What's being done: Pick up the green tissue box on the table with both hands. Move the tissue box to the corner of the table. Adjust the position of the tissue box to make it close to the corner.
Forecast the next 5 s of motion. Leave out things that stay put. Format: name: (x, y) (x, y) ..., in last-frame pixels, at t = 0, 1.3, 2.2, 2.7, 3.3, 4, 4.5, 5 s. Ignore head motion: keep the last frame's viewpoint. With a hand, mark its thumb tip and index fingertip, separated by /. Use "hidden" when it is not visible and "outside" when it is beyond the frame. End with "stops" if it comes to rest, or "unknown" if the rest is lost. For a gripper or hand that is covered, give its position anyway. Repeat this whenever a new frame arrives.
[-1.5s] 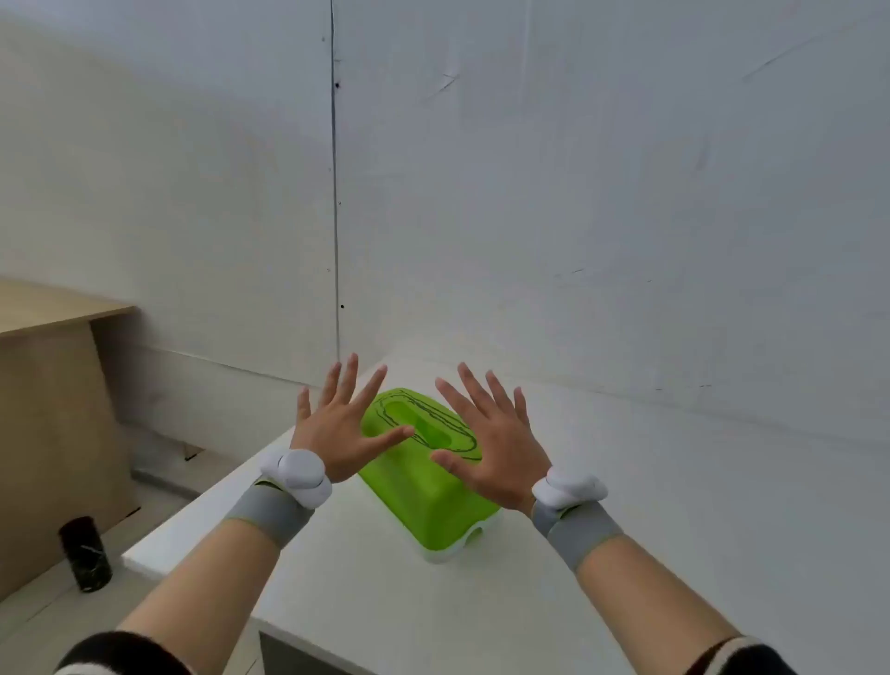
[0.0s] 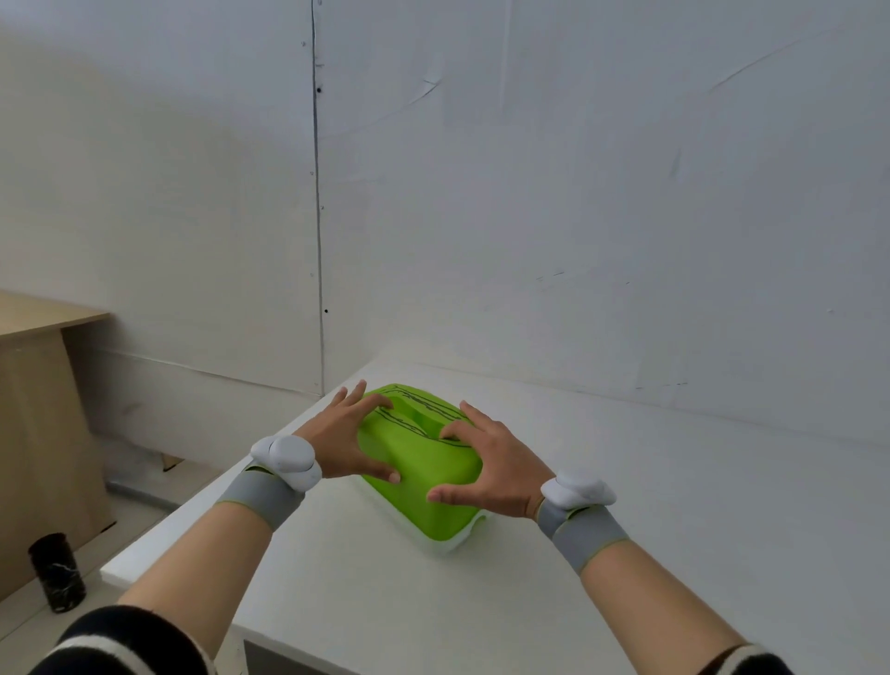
green panda tissue box: (420, 465) (854, 466) outside outside outside outside outside outside
left hand: (398, 481)/(393, 404) (806, 465)/(785, 396) outside outside outside outside outside outside
right hand: (426, 497)/(434, 437) (878, 503)/(872, 439) outside outside outside outside outside outside

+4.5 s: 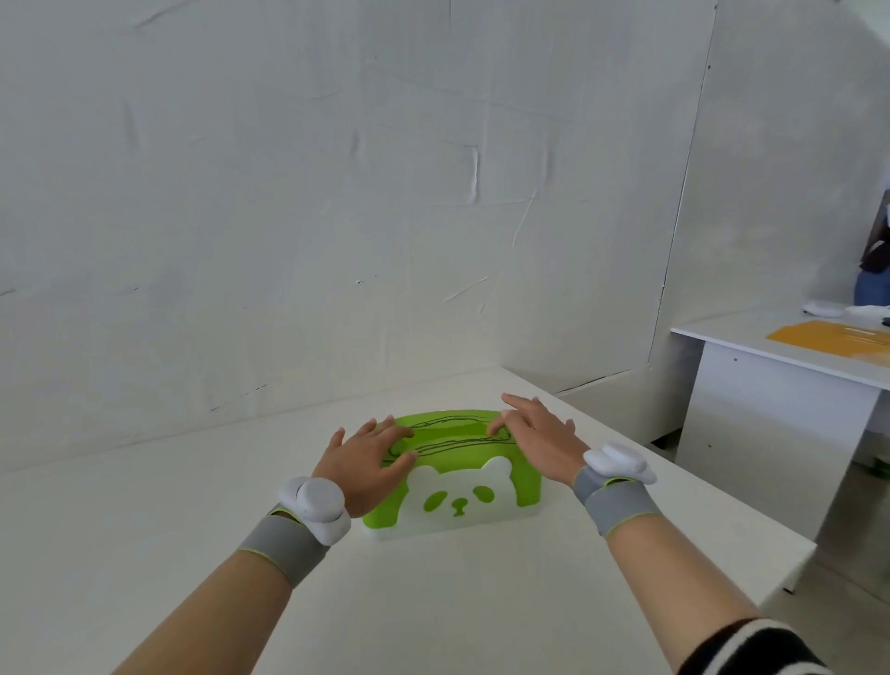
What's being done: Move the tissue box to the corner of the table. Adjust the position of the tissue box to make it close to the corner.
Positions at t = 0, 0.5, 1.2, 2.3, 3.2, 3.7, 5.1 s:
green panda tissue box: (451, 472) (452, 473) (455, 470) (432, 390) (434, 390) (438, 381) (439, 372)
left hand: (414, 450)/(416, 432) (438, 449)/(424, 398) (437, 511)/(420, 429) (427, 408)/(410, 366) (409, 422)/(408, 367) (413, 403)/(420, 357) (417, 373)/(411, 336)
right hand: (504, 411)/(483, 439) (473, 424)/(471, 419) (471, 495)/(487, 425) (452, 403)/(456, 364) (450, 400)/(452, 364) (454, 380)/(460, 355) (477, 352)/(475, 340)

